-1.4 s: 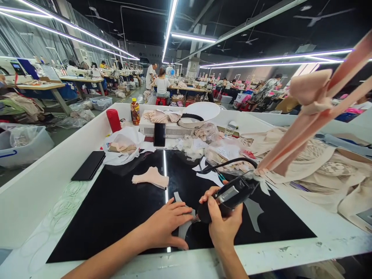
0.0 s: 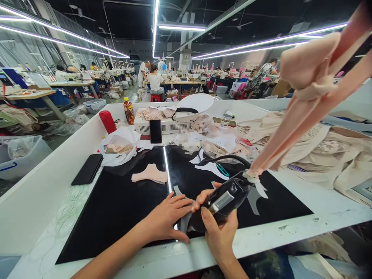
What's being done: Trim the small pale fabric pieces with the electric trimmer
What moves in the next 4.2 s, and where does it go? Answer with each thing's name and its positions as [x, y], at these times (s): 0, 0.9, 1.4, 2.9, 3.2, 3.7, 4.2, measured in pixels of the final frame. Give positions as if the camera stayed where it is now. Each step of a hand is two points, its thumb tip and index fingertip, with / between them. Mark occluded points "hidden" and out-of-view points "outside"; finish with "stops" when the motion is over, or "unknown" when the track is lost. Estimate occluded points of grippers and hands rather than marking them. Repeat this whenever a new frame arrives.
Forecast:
black electric trimmer: [223, 201] [242, 191] [225, 190] [222, 190] [219, 194] [213, 197] [242, 188]
small translucent pale fabric piece: [185, 214] [191, 206] [187, 212] [187, 209] [187, 209] [184, 210] [189, 208]
left hand: [192, 247]/[198, 210] [183, 213]/[188, 215] [185, 218]/[191, 217] [183, 232]/[193, 220] [184, 234]/[191, 221] [187, 238]/[193, 219] [188, 238]/[191, 215]
right hand: [202, 204]/[215, 187] [221, 189]/[235, 176] [202, 191]/[217, 177] [200, 190]/[214, 177] [196, 194]/[210, 180] [192, 200]/[205, 183] [220, 186]/[237, 174]

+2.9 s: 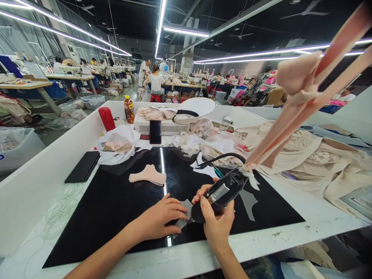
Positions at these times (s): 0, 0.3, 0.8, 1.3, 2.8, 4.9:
black electric trimmer: [221, 195] [218, 199] [213, 202] [244, 196] [243, 193] [217, 167]
left hand: [180, 236]/[190, 224] [180, 238]/[187, 225] [183, 242]/[190, 223] [184, 242]/[188, 219] [186, 240]/[193, 220] unknown
right hand: [200, 194]/[215, 181] [196, 198]/[210, 184] [192, 203]/[206, 187] [221, 191]/[237, 180] [221, 190]/[235, 181] [178, 214]/[180, 191]

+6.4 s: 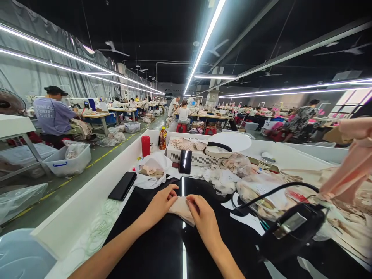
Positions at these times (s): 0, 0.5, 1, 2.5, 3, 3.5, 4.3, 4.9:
small translucent pale fabric piece: hidden hidden hidden outside [247, 278] [234, 275] [230, 278] [230, 278]
left hand: [177, 198]/[180, 190] [175, 201]/[179, 196] [173, 205]/[175, 200] outside unknown
right hand: [189, 201]/[185, 203] [186, 204]/[183, 207] [184, 208]/[181, 209] outside outside outside outside outside

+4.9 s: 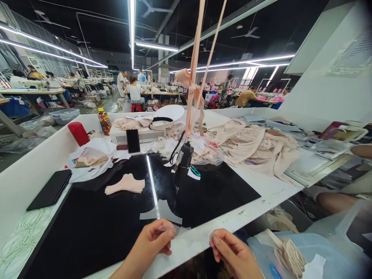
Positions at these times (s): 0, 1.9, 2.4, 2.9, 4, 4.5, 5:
small translucent pale fabric piece: [173, 231] hidden hidden [174, 256] [161, 213] stops
left hand: [176, 229]/[173, 237] [164, 232]/[167, 233] [155, 234]/[161, 225] [180, 249]/[175, 252] [155, 212]/[155, 216] stops

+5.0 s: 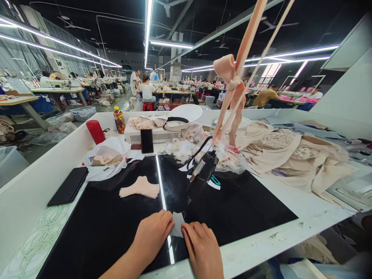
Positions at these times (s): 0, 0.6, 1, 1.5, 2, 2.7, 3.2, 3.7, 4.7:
black electric trimmer: [202, 175] [202, 175] [202, 175] [202, 175] [202, 175] [202, 179] [202, 185] stops
small translucent pale fabric piece: [178, 224] [177, 224] [179, 221] [180, 221] [185, 228] stops
left hand: [169, 221]/[168, 225] [168, 217]/[169, 224] [179, 228]/[183, 227] [180, 229]/[183, 227] [184, 234]/[184, 231] [189, 240]/[184, 231] stops
right hand: [187, 230]/[182, 228] [185, 229]/[182, 229] [186, 231]/[182, 229] [187, 231]/[183, 229] [203, 213]/[207, 200] [188, 182]/[198, 177] [188, 187]/[196, 184] [188, 188]/[198, 183] [186, 188]/[198, 179]

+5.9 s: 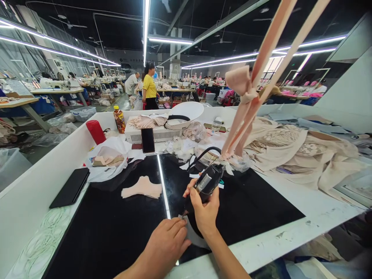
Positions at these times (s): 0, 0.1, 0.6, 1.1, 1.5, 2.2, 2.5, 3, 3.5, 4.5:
black electric trimmer: [206, 183] [207, 183] [203, 184] [238, 199] [247, 207] [237, 204] [249, 205] [246, 205] [241, 203] [242, 201]
small translucent pale fabric piece: [189, 231] [190, 230] [189, 230] [191, 230] [191, 231] [191, 230] [191, 230] [195, 234] [198, 234] [202, 235]
left hand: [192, 240]/[189, 232] [193, 241]/[189, 233] [192, 242]/[189, 232] [192, 240]/[191, 231] [192, 241]/[192, 231] [191, 240]/[193, 228] [191, 240]/[193, 227] [202, 242]/[200, 233] [204, 239]/[200, 235] [205, 246]/[206, 239]
right hand: [190, 186]/[200, 179] [190, 186]/[200, 177] [187, 185]/[197, 176] [214, 200]/[225, 188] [224, 210]/[234, 196] [216, 209]/[227, 199] [228, 207]/[239, 197] [225, 207]/[232, 205] [220, 207]/[229, 203] [222, 204]/[233, 194]

